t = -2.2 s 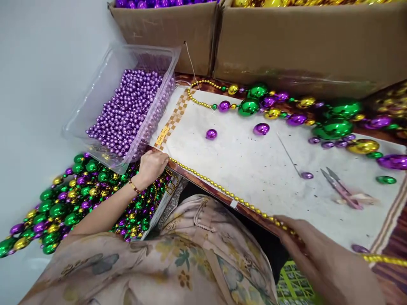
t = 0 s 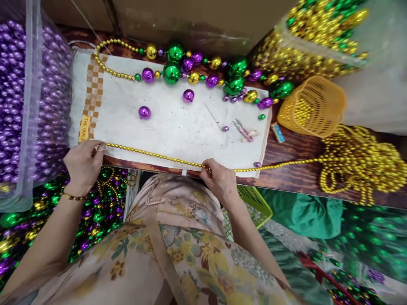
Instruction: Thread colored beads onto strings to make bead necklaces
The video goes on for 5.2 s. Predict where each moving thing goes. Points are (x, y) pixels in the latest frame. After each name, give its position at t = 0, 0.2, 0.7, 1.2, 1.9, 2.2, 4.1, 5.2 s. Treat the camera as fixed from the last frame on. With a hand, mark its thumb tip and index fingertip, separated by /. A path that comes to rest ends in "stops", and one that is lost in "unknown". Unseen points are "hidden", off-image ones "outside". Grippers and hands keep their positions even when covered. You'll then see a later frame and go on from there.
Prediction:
long gold bead strand: (350, 161) outside hidden outside outside stops
short gold bead strand: hidden hidden (169, 154) (170, 157) (162, 153) (152, 152) (79, 98) (79, 98)
left hand: (105, 146)/(104, 144) (124, 148)/(122, 138) (243, 168)/(236, 174) (212, 166)/(202, 173) (216, 166)/(209, 172) (221, 160)/(212, 166) (218, 142)/(223, 106) (245, 130)/(235, 136)
right hand: (204, 168)/(201, 167) (216, 165)/(212, 163) (277, 175)/(262, 167) (362, 159)/(351, 164) (263, 143)/(262, 141) (226, 151)/(215, 144) outside (279, 119)/(266, 121)

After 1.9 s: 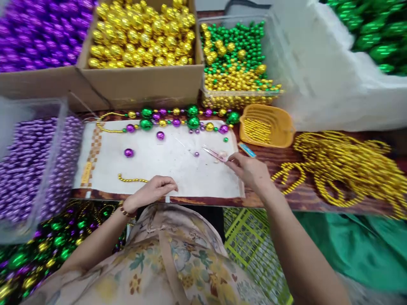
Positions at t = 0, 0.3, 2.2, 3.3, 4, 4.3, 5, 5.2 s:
short gold bead strand: (134, 180) (129, 179) (87, 150) stops
pink thread snips: (216, 155) (216, 152) (216, 152) (216, 152) (238, 133) (256, 143) (223, 161) (218, 158)
left hand: (179, 186)/(179, 194) (177, 180)/(177, 187) (159, 165)/(160, 142) (187, 154)/(190, 160) (184, 151)/(187, 156) (186, 148)/(188, 153) (181, 142)/(186, 151) (166, 138)/(174, 145)
right hand: (230, 162)/(231, 162) (182, 172)/(181, 168) (251, 147)/(250, 155) (235, 141)/(227, 145) (237, 137)/(234, 138) (255, 143)/(256, 142) (224, 163)/(223, 161) (220, 162)/(220, 157)

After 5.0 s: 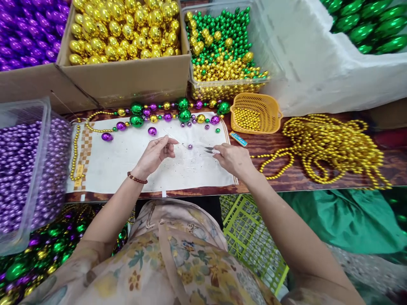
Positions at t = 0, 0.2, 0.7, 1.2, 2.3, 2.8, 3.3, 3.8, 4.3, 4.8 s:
pink thread snips: (214, 151) (209, 149) (156, 155) (159, 152) (199, 139) (203, 142) stops
left hand: (170, 135)/(177, 143) (156, 133)/(165, 139) (118, 139)/(146, 138) (121, 138)/(148, 138) (106, 207)/(112, 220) (105, 191)/(109, 192) (107, 193)/(109, 191) (110, 210)/(112, 205) (136, 158)/(139, 153) (178, 142)/(179, 143)
right hand: (215, 153)/(214, 151) (211, 152)/(211, 147) (155, 159)/(153, 154) (159, 155)/(157, 156) (201, 141)/(205, 135) (201, 147)/(198, 141) (163, 161)/(163, 162) (142, 151)/(141, 152) (193, 143)/(196, 145) (239, 162)/(244, 162)

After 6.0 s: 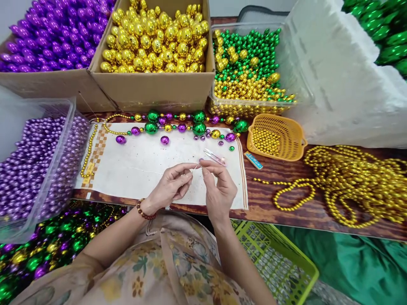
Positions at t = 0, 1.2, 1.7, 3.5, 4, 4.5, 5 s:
long beading needle: (194, 169) (188, 174) (186, 175) (163, 187) (211, 198) (225, 181) (202, 178)
thin white thread: (200, 167) (194, 170) (193, 171) (227, 237) (206, 214) (214, 214) (205, 210)
small light purple bead: (202, 160) (202, 160) (202, 160) (202, 160) (202, 160) (201, 158) (193, 153)
left hand: (195, 174)/(201, 166) (192, 175)/(200, 168) (189, 177)/(197, 170) (158, 195)/(166, 189) (210, 189)/(211, 185) (205, 161)/(206, 160) (195, 150)/(197, 150)

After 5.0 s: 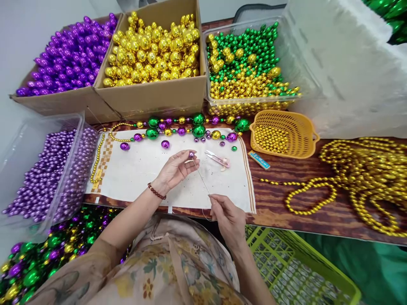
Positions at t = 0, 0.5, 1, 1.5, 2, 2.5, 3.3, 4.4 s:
long beading needle: (203, 180) (200, 179) (198, 157) (194, 164) (193, 165) (189, 165) (188, 167) (196, 155)
thin white thread: (205, 213) (206, 214) (217, 214) (229, 215) (228, 217) (227, 216) (226, 217) (224, 215)
small light purple bead: (191, 155) (190, 155) (201, 174) (199, 179) (197, 179) (196, 180) (195, 183) (199, 180)
large shiny purple bead: (165, 145) (165, 145) (165, 145) (166, 144) (175, 147) (171, 147) (180, 148) (198, 171)
left hand: (192, 152)/(194, 152) (190, 154)/(192, 152) (201, 167)/(202, 162) (163, 145)/(164, 140) (176, 152)/(175, 144) (173, 148)/(173, 140) (175, 146)/(178, 136) (188, 161)/(192, 152)
right hand: (212, 200)/(207, 199) (209, 196)/(204, 196) (201, 179)/(201, 180) (199, 183)/(197, 185) (197, 183)/(197, 185) (199, 186)/(196, 188) (197, 188)/(195, 190) (200, 183)/(197, 186)

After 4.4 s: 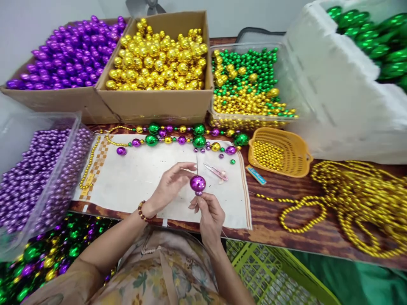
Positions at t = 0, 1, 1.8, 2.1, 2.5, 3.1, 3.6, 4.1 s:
long beading needle: (197, 167) (222, 184) (220, 183) (217, 182) (213, 180) (224, 176) (217, 161) (199, 163)
small light purple bead: (198, 193) (220, 207) (218, 206) (219, 205) (216, 206) (227, 201) (224, 197) (208, 194)
large shiny purple bead: (198, 183) (219, 199) (218, 197) (217, 197) (213, 196) (223, 190) (219, 180) (204, 179)
small gold bead: hidden hidden hidden hidden hidden (253, 93) (211, 142) (193, 145)
left hand: (190, 175)/(194, 165) (239, 140)/(237, 141) (228, 108)/(231, 109) (226, 105)/(230, 104) (235, 111)/(239, 109) (251, 99)/(251, 101) (207, 137)/(223, 137) (189, 141)/(195, 143)
right hand: (200, 197)/(196, 200) (221, 210)/(217, 213) (219, 211)/(216, 212) (221, 209)/(216, 214) (220, 210)/(214, 213) (232, 208)/(223, 211) (226, 206)/(221, 206) (208, 203)/(206, 204)

